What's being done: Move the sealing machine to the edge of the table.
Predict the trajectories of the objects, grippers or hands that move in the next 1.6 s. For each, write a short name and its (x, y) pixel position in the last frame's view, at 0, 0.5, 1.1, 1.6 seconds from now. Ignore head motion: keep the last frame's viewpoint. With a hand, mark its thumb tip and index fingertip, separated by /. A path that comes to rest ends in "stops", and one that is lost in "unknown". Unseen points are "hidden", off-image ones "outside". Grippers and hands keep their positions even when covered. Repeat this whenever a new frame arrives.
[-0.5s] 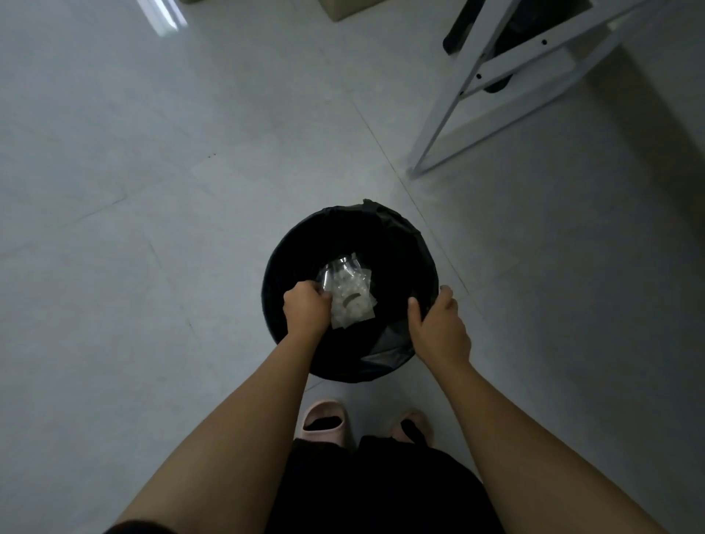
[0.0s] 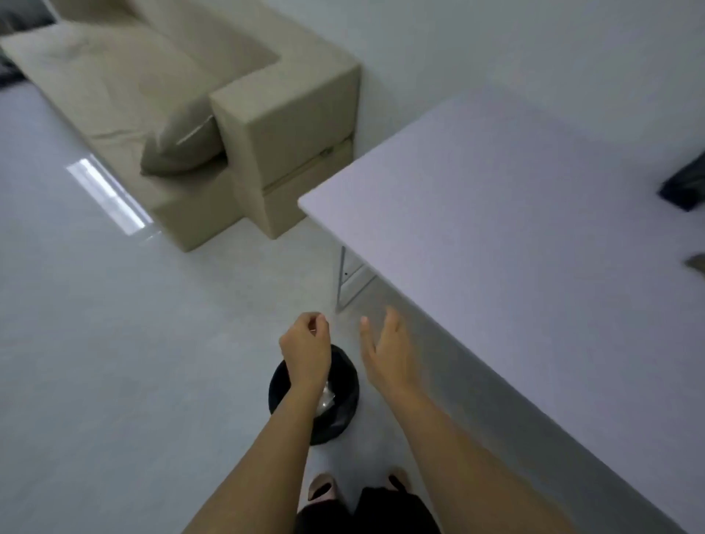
left hand: (326, 310)/(332, 310) outside outside outside
right hand: (373, 312)/(396, 298) outside outside outside

